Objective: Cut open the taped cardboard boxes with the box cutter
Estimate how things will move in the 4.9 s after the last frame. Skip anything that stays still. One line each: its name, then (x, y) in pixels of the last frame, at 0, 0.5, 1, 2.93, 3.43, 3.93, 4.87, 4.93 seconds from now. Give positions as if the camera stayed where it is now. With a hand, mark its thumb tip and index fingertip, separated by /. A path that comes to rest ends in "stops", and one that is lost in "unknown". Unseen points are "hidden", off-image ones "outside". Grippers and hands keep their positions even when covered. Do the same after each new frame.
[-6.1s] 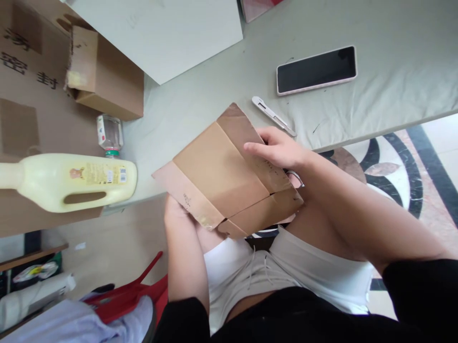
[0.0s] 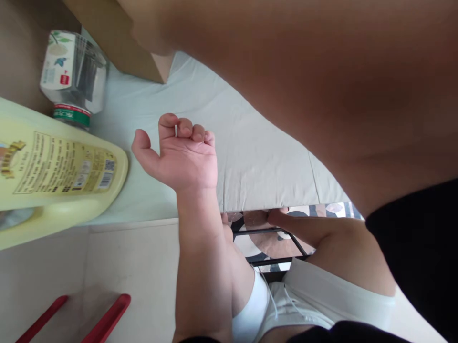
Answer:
cardboard box with yellowish tape: hidden (137, 47) (263, 92) (268, 154) (286, 66) (310, 85) (298, 97) (318, 99)
left hand: (128, 129)/(170, 126) (114, 126)/(158, 128) (149, 116)/(177, 108) (258, 120)/(277, 112) unknown

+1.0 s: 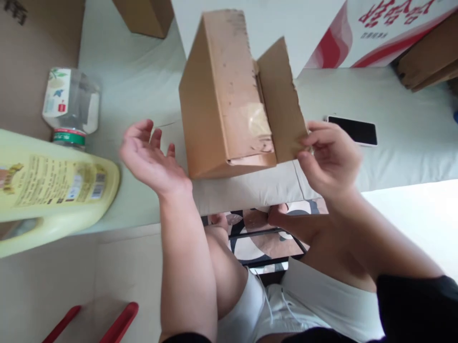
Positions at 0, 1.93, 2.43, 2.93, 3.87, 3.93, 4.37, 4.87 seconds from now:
cardboard box with yellowish tape: (236, 100) (251, 156) (249, 76) (276, 90) (274, 100) (288, 101) (263, 107) (253, 113)
left hand: (120, 136)/(148, 125) (225, 127)/(244, 118) unknown
right hand: (297, 154)/(301, 144) (393, 162)/(338, 140) (355, 172)/(315, 150) (377, 173)/(341, 135) (342, 189)/(336, 158) (334, 191)/(327, 166) (325, 204)/(316, 193) (315, 158)/(315, 141)

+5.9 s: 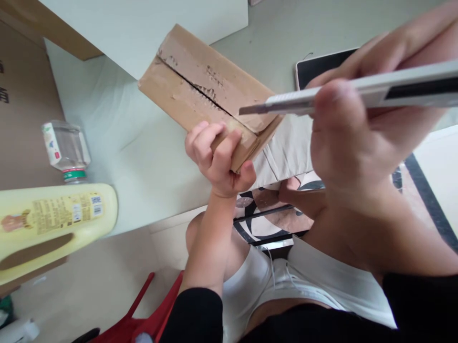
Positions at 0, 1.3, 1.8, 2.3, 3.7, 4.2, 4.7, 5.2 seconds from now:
cardboard box with yellowish tape: (208, 95) (211, 94) (212, 94) (213, 94) (215, 93) (215, 92) (210, 94) (190, 101)
white box cutter: (365, 93) hidden (318, 160) (320, 156) (357, 173) (366, 174) (366, 183) (378, 116)
left hand: (250, 167)/(244, 135) (248, 165)/(232, 136) (247, 166)/(232, 136) (251, 171)/(241, 138) (249, 165)/(243, 135) (249, 164)/(225, 134) (248, 164)/(209, 135) (204, 152)/(177, 141)

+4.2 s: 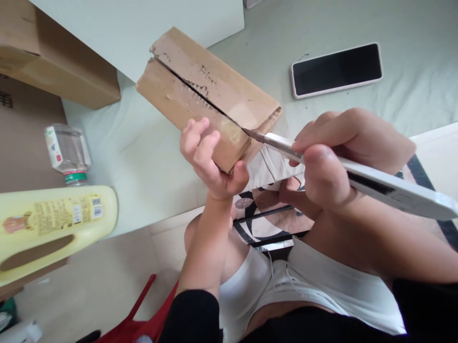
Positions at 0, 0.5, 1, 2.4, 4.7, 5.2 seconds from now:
cardboard box with yellowish tape: (208, 95) (203, 97) (185, 104) (196, 93) (222, 148) (204, 125)
white box cutter: (354, 174) (349, 183) (364, 117) (267, 138) hidden hidden
left hand: (243, 165)/(219, 135) (242, 165)/(204, 137) (199, 154)/(172, 143) (153, 144)/(154, 139) unknown
right hand: (294, 157)/(306, 170) (309, 166)/(306, 185) (370, 99)/(342, 116) (262, 150)/(247, 125) (312, 103)/(291, 128) (301, 87)/(298, 106)

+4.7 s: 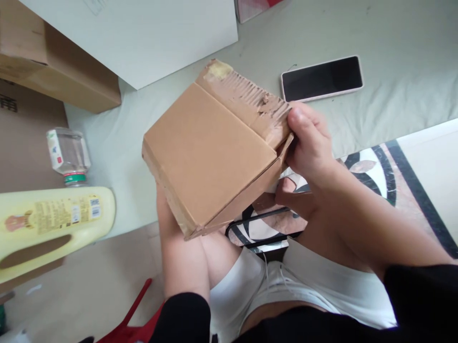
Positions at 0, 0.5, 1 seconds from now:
cardboard box with yellowish tape: (215, 151) (199, 129) (199, 118)
right hand: (292, 111)/(279, 132) (286, 96)/(284, 112) (271, 113)/(287, 90)

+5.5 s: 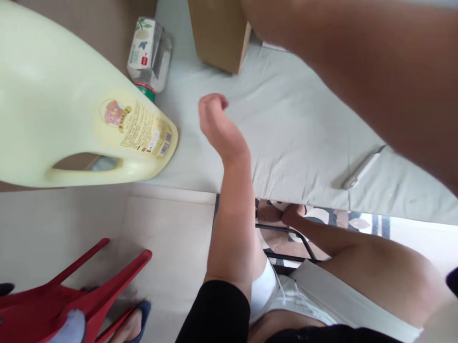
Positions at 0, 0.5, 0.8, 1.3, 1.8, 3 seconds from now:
brown cardboard box: hidden (324, 129) (387, 130) (383, 145) (367, 145) (365, 148)
left hand: (208, 102)/(221, 106) (232, 81)/(261, 69) (273, 89)/(299, 73) (331, 100)/(283, 116) (317, 109)/(296, 84) (314, 103)/(314, 98)

